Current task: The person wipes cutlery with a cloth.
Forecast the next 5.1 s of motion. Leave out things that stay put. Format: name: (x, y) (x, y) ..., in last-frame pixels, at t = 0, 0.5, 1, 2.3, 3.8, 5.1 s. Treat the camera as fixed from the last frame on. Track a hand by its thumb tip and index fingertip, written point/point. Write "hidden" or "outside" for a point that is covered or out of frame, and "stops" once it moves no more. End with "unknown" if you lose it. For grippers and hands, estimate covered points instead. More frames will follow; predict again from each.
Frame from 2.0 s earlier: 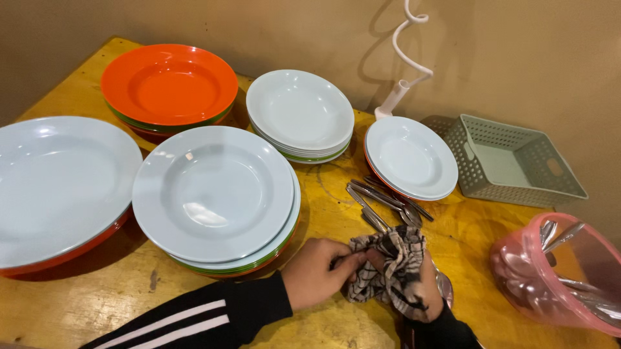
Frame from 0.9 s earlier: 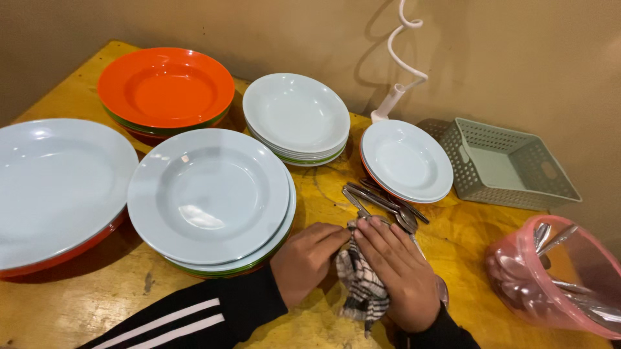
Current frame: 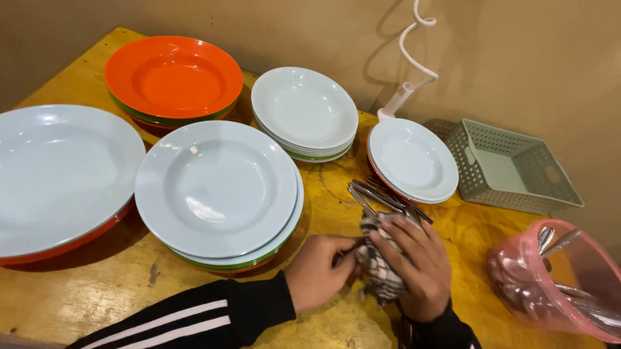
black and white checkered cloth: (382, 260) (366, 276) (365, 279) (394, 288) outside (363, 235)
metal spoon: (360, 236) (359, 237) (353, 243) (377, 254) (593, 296) hidden
left hand: (357, 254)/(366, 250) (348, 245)/(355, 245) (333, 226)/(358, 228) (367, 258)/(373, 243) (371, 274)/(375, 255) (352, 250)/(358, 235)
right hand: (379, 266)/(378, 234) (372, 267)/(360, 235) (355, 289)/(350, 247) (376, 268)/(375, 255) outside (381, 260)/(402, 194)

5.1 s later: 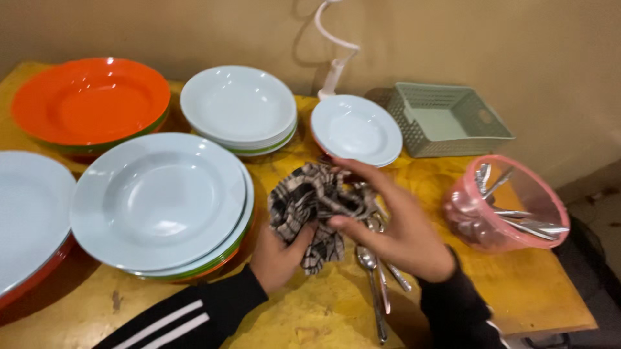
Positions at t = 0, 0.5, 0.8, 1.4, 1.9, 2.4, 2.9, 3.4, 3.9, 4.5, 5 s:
black and white checkered cloth: (315, 208) (280, 187) (287, 192) (296, 197) (292, 196) (330, 218) (327, 226) (323, 244) (333, 233) (338, 232) (342, 228)
metal spoon: (341, 197) (341, 197) (338, 199) (341, 204) (339, 196) (363, 185) (338, 175) (338, 188) (361, 185) (368, 190) (361, 177)
left hand: (311, 226)/(315, 211) (287, 207)/(294, 203) (292, 209)/(302, 211) (292, 206)/(303, 219) (288, 208)/(297, 195) (329, 247)/(336, 211) (311, 233)/(324, 218) (309, 242)/(315, 233) (316, 235)/(323, 228) (310, 238)/(305, 227) (316, 241)/(313, 238)
right hand: (330, 227)/(338, 161) (346, 196)/(349, 185) (343, 206)/(348, 200) (346, 207)/(350, 204) (348, 201)/(351, 200) (353, 207)/(350, 193) (398, 191)/(399, 158) (334, 231)/(323, 211) (342, 233)/(333, 214) (345, 237)/(343, 214) (348, 232)/(346, 217)

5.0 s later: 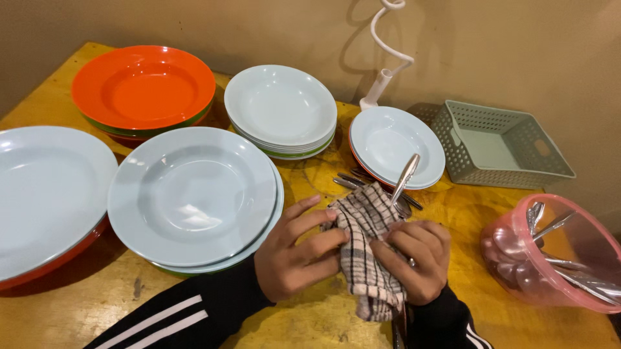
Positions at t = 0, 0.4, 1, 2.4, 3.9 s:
black and white checkered cloth: (369, 250) (377, 242) (387, 244) (417, 216) (376, 222)
metal spoon: (395, 197) (397, 197) (384, 247) (381, 238) (345, 209)
left hand: (340, 260)/(337, 257) (335, 261)/(343, 250) (347, 292)/(349, 280) (350, 267)/(352, 260) (309, 200)/(337, 199)
right hand: (375, 254)/(375, 239) (385, 240)/(384, 229) (394, 243)/(390, 228) (431, 205)/(426, 196) (379, 222)/(371, 204)

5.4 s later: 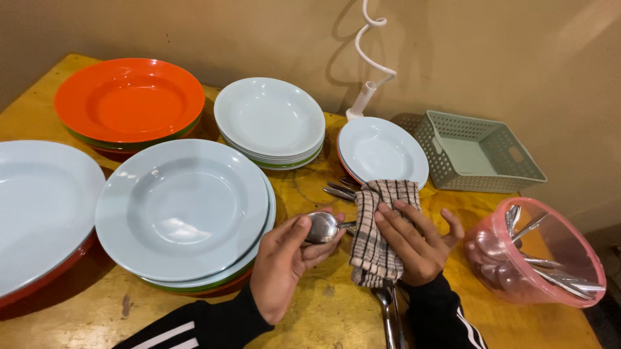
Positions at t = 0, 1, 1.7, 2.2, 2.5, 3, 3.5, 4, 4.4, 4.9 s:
black and white checkered cloth: (382, 231) (390, 231) (463, 220) (395, 231) (423, 215) (325, 256) (342, 256) (371, 262) (371, 256) (381, 249)
metal spoon: (344, 226) (358, 256) (358, 236) (353, 221) (356, 210) (361, 212) (375, 213) (372, 214) (390, 211) (349, 256)
left hand: (301, 216)/(329, 212) (342, 292)/(350, 278) (334, 251)/(344, 237) (308, 218)/(335, 217) (304, 215)/(329, 213) (291, 226)/(321, 221) (314, 235)/(343, 241) (336, 262)/(331, 239) (337, 254)/(336, 250) (338, 278)/(333, 288)
right hand: (386, 226)/(379, 213) (392, 231)/(381, 216) (432, 213)/(430, 201) (391, 225)/(387, 211) (421, 204)/(420, 195) (340, 257)/(324, 232) (355, 255)/(341, 232) (363, 258)/(367, 242) (365, 255)/(360, 248) (383, 238)/(374, 232)

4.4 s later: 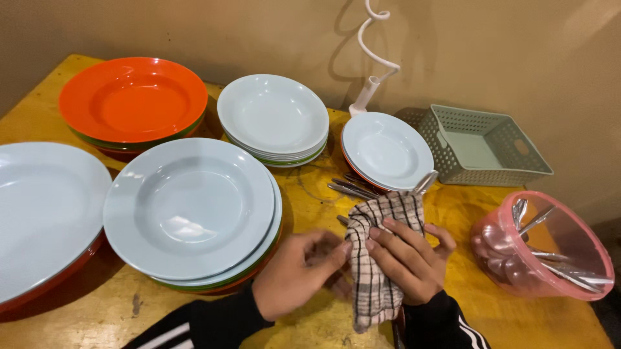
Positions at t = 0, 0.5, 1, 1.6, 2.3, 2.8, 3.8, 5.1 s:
black and white checkered cloth: (380, 254) (390, 247) (392, 249) (450, 212) (347, 249) (360, 245) (353, 266) (353, 287)
metal spoon: (400, 208) (358, 254) (357, 258) (379, 237) (378, 226) (388, 225) (341, 229) (368, 228)
left hand: (346, 252)/(345, 248) (347, 275)/(342, 285) (340, 260)/(330, 280) (336, 255)/(333, 274) (343, 272)/(336, 269) (346, 264)/(336, 263) (344, 242)/(346, 229) (358, 270)/(357, 241)
right hand: (374, 253)/(369, 246) (391, 236)/(383, 230) (395, 235)/(390, 228) (447, 206)/(447, 197) (352, 264)/(354, 247) (365, 257)/(360, 240) (347, 262)/(342, 238) (353, 251)/(353, 236)

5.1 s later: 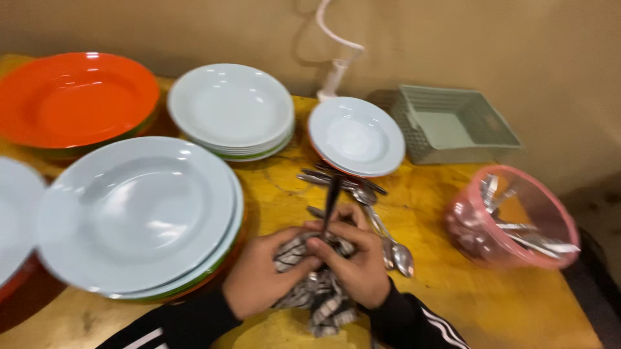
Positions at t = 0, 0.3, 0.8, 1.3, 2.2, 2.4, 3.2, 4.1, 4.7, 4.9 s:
black and white checkered cloth: (315, 281) (315, 280) (315, 270) (315, 274) (282, 216) (286, 216) (317, 245) (305, 261) (301, 260) (294, 261)
metal spoon: (328, 218) (375, 212) (543, 218) (501, 223) hidden hidden hidden hidden hidden hidden
metal spoon: (390, 238) (390, 238) (390, 238) (390, 238) (390, 238) (390, 233) (333, 221) (333, 233) (318, 239) (310, 245)
left hand: (319, 263)/(318, 232) (319, 262)/(314, 241) (316, 254)/(310, 239) (317, 260)/(310, 240) (270, 216)/(251, 201) (274, 218)/(255, 201) (318, 271)/(315, 220) (314, 264)/(306, 255) (302, 245)/(308, 233) (298, 239)/(302, 230)
right hand: (314, 243)/(314, 227) (356, 226)/(357, 217) (542, 204)/(546, 208) (495, 218)/(502, 217) (372, 214)/(383, 219) (379, 218)/(388, 224) (359, 232)/(357, 226) (373, 222)/(363, 224) (372, 233)/(359, 235) (366, 241)/(352, 246)

